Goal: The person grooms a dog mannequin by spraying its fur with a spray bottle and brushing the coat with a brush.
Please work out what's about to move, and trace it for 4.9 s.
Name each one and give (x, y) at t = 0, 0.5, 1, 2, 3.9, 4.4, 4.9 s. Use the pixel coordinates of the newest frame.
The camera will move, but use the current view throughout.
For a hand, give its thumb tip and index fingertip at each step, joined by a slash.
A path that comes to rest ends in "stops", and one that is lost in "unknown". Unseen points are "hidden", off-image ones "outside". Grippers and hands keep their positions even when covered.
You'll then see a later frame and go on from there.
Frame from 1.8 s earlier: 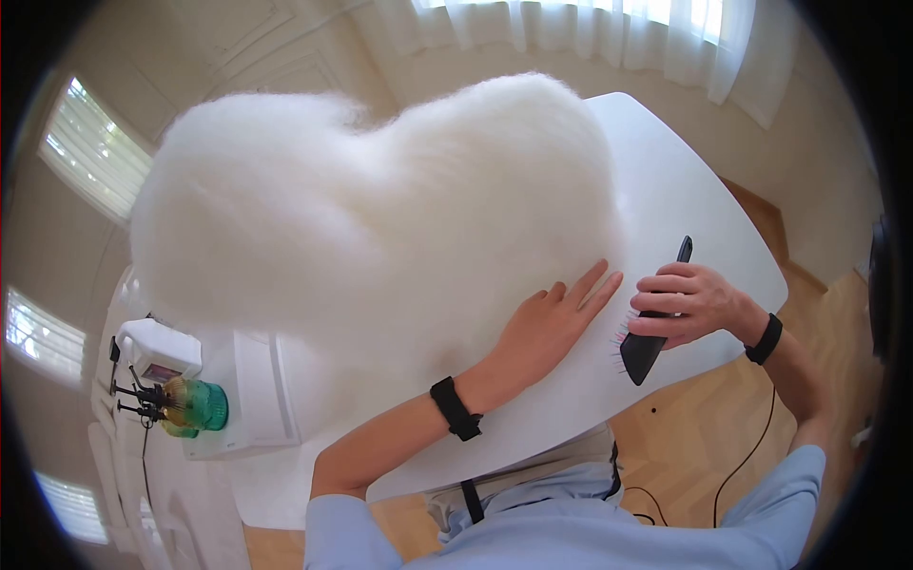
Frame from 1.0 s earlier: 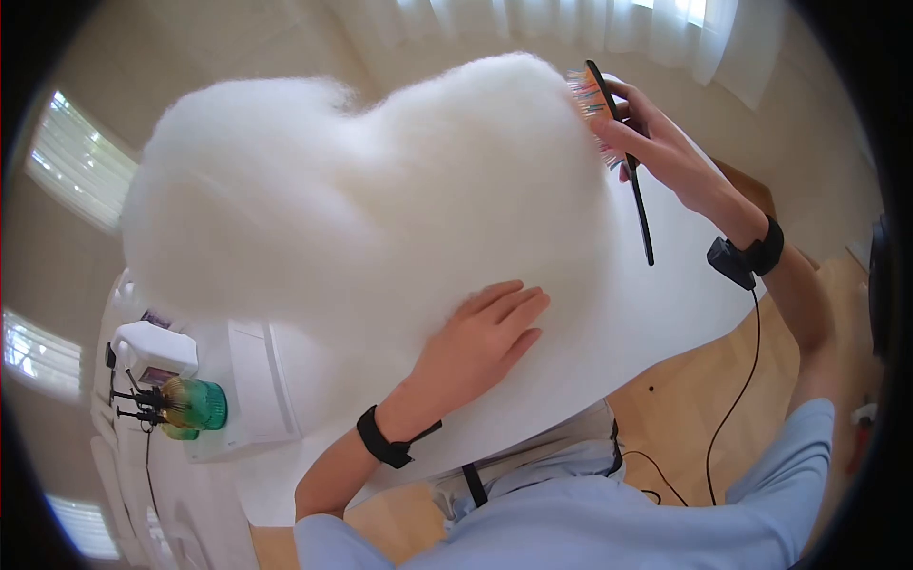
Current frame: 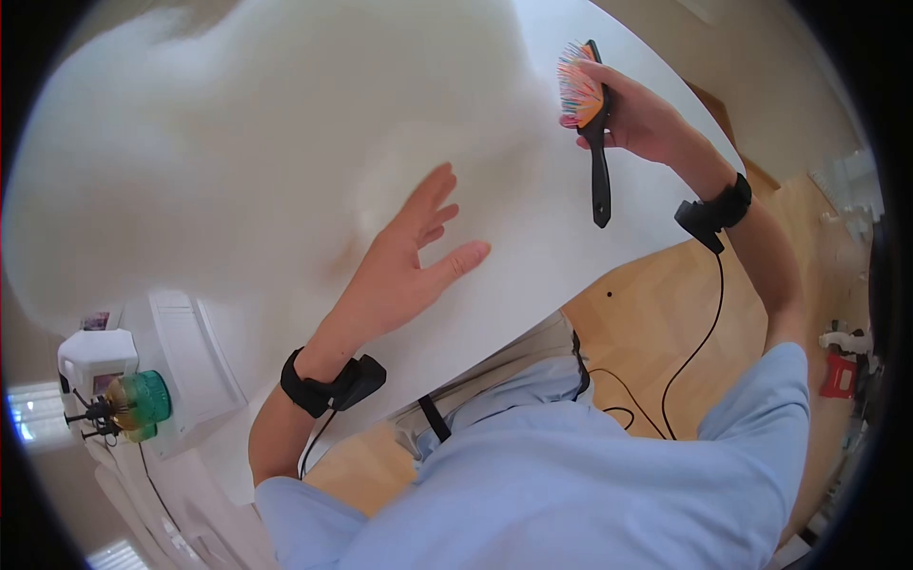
black paddle brush with colorful bristles: (591, 111) (556, 65) (530, 177) (88, 54) outside outside outside
left hand: (476, 238)/(429, 166) (429, 312)/(407, 233) (422, 285)/(384, 216) (247, 400)/(161, 327) (345, 237)/(322, 123) (251, 129)/(222, 1) (329, 81)/(250, 10)
right hand: (583, 64)/(572, 90) (545, 110)/outside (544, 177)/(476, 170) unknown

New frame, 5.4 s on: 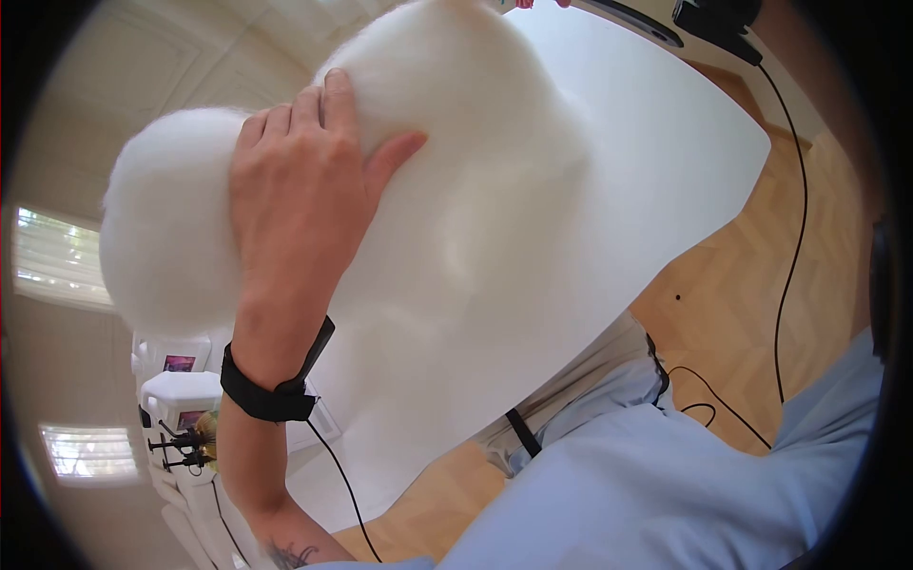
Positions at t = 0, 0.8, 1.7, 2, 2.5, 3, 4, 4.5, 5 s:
black paddle brush with colorful bristles: (578, 6) (638, 111) (606, 115) (630, 133) (636, 143) (615, 101) (480, 368) (541, 382) (479, 329)
fluffy white dog mannequin: (371, 185) (371, 185) (371, 185) (371, 185) (371, 185) (382, 209) (378, 281) (372, 305) (363, 295)
left hand: (407, 139)/(335, 80) (434, 148)/(408, 42) (523, 103)/(500, 91) (473, 95)/(471, 84) (449, 157)/(454, 149) (379, 276)/(373, 252) (386, 361)/(375, 317) (482, 367)/(446, 335) (453, 375)/(433, 347)
right hand: (433, 32)/(462, 49) (613, 116)/(617, 83) (586, 109)/(584, 89) (610, 114)/(608, 121) (626, 133)/(619, 141) (621, 167)/(577, 0) (500, 351)/(440, 348) (543, 369)/(506, 383) (479, 313)/(431, 281)

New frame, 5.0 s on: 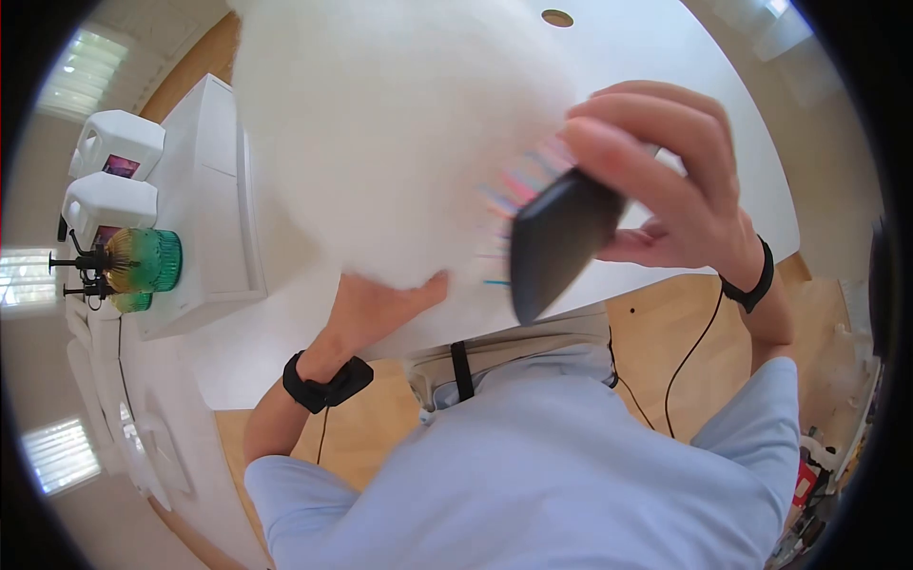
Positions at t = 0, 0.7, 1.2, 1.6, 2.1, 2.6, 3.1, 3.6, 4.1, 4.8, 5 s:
black paddle brush with colorful bristles: (568, 228) (509, 280) (501, 295) (519, 300) (541, 336) (544, 295) (544, 230) (507, 247) (559, 292) (495, 206) (511, 256)
fluffy white dog mannequin: (407, 121) (318, 98) stops
left hand: (444, 275)/(431, 233) (377, 275)/(371, 242) (341, 279)/(256, 237) (447, 315)/(426, 253) (478, 225)/(452, 273) (460, 243)/(444, 253) (470, 276)/(450, 249) (452, 299)/(424, 250) (447, 259)/(432, 257) (380, 251)/(377, 253) (367, 266)/(363, 261)
right hand: (557, 211)/(565, 132) (522, 243)/(467, 255) (504, 265)/(455, 270) (537, 274)/(477, 280) (559, 333)/(511, 305) (551, 276)/(515, 280) (570, 230)/(538, 136) (529, 231)/(472, 192) (576, 286)/(524, 274) (524, 204)/(470, 123) (527, 253)/(479, 225)

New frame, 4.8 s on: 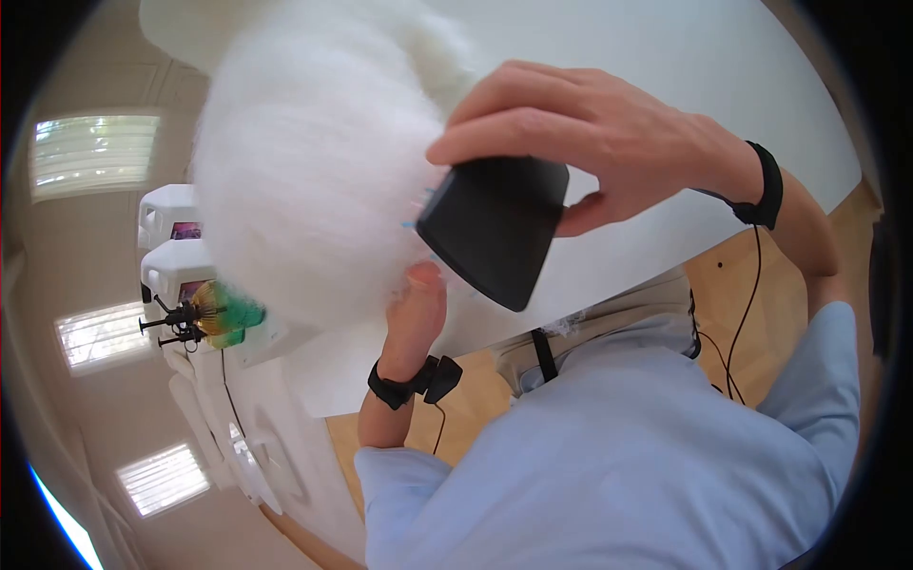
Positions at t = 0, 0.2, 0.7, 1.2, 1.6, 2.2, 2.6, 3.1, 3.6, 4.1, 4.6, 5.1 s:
black paddle brush with colorful bristles: (502, 214) (539, 253) outside (314, 179) (454, 296) (408, 200) (352, 59) (467, 248) (442, 125) (476, 163) (541, 240) (461, 3)
left hand: (436, 260)/(437, 259) (428, 274)/(426, 269) (394, 280)/(393, 269) (388, 275)/(387, 266) (422, 302)/(395, 268) (471, 339)/(394, 255) (436, 314)/(372, 273) (411, 306)/(388, 299) (407, 307)/(396, 287) (407, 320)/(385, 315) (429, 324)/(395, 286) (406, 299)/(388, 290)
right hand: (543, 197)/(439, 153) (563, 242)/(489, 236) (413, 87)/outside (335, 147)/(238, 123) (473, 265)/(410, 262) (469, 211)/(329, 139) (403, 98)/outside (505, 232)/(405, 208) (512, 147)/(406, 56) (518, 173)/(436, 103) (565, 233)/(500, 234) (494, 59)/outside

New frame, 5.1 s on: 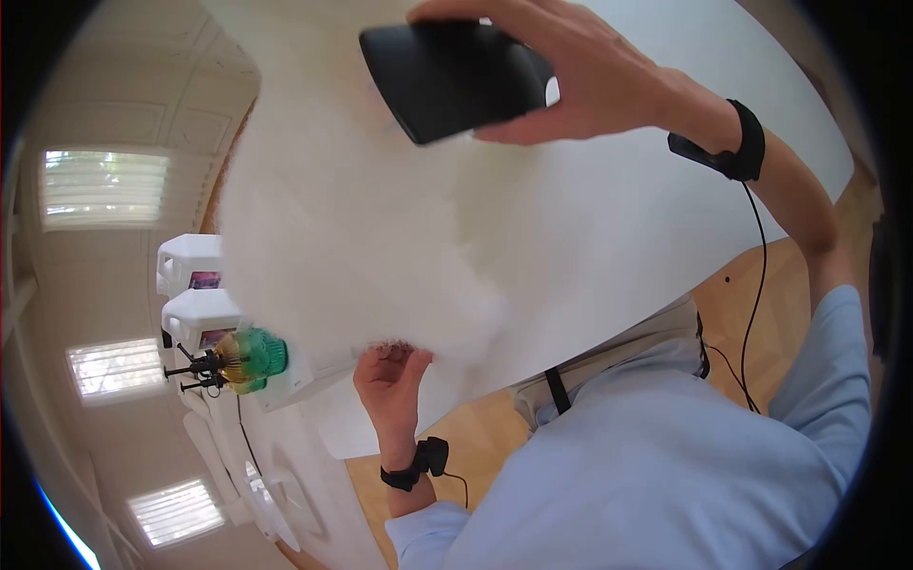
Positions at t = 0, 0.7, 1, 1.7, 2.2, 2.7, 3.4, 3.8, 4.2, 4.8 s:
black paddle brush with colorful bristles: (459, 78) (482, 16) (486, 39) (565, 102) outside (590, 35) (568, 90) (595, 176) (631, 151) (568, 197)
fluffy white dog mannequin: (349, 178) (349, 178) (349, 178) (349, 178) (349, 178) (352, 111) (383, 161) stops
left hand: (424, 348)/(406, 341) (345, 378)/(299, 383) (426, 423)/(390, 444) (482, 203)/(463, 161) (378, 119)/(382, 92) (350, 161)/(384, 114) (454, 195)/(467, 167) (508, 199)/(499, 172) (509, 209)/(509, 184) (466, 262)/(464, 224)
right hand: (493, 129)/(427, 11) (515, 62)/outside (516, 85)/outside (586, 111)/(533, 71) (560, 31)/outside (618, 112)/outside (593, 117)/(552, 28) (622, 176)/(566, 149) (626, 156)/(597, 68) (607, 198)/(535, 172)

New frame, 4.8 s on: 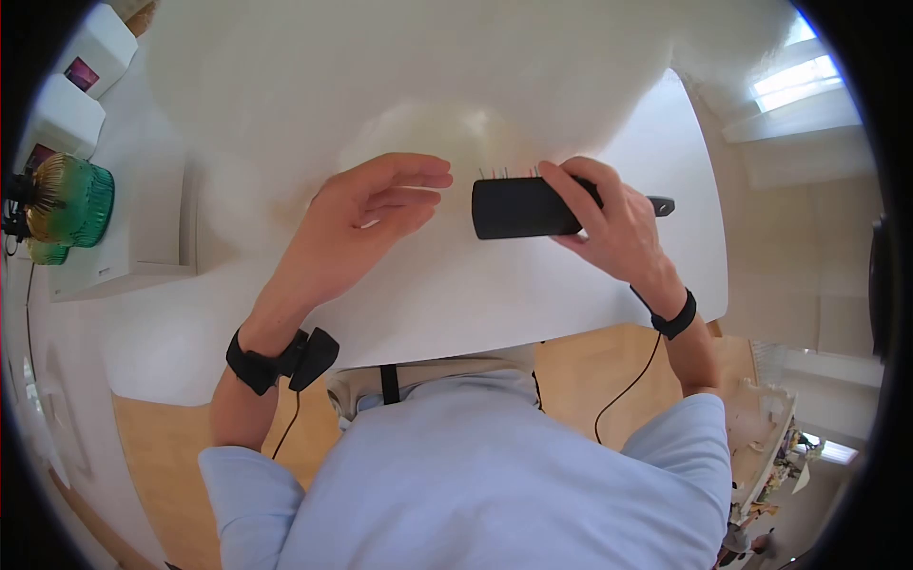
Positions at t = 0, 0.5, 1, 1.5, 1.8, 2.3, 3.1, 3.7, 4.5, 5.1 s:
black paddle brush with colorful bristles: (542, 207) (591, 149) (525, 181) (545, 135) (504, 138) (483, 149) (480, 208) (425, 174) (445, 161) (451, 211)
left hand: (427, 206)/(444, 167) (430, 206)/(443, 178) (410, 192)/(390, 119) (420, 205)/(434, 167) (410, 199)/(431, 164) (398, 187)/(384, 125) (381, 191)/(370, 106) (283, 170)/(391, 130) (198, 193)/(367, 120) (189, 191)/(376, 125)
right hand: (562, 227)/(547, 168) (575, 172)/(629, 89) (549, 196)/(531, 144) (533, 184)/(606, 84) (513, 166)/(541, 95) (497, 177)/(515, 98) (510, 237)/(478, 159) (466, 204)/(437, 111) (478, 175)/(478, 95) (488, 226)/(477, 127)

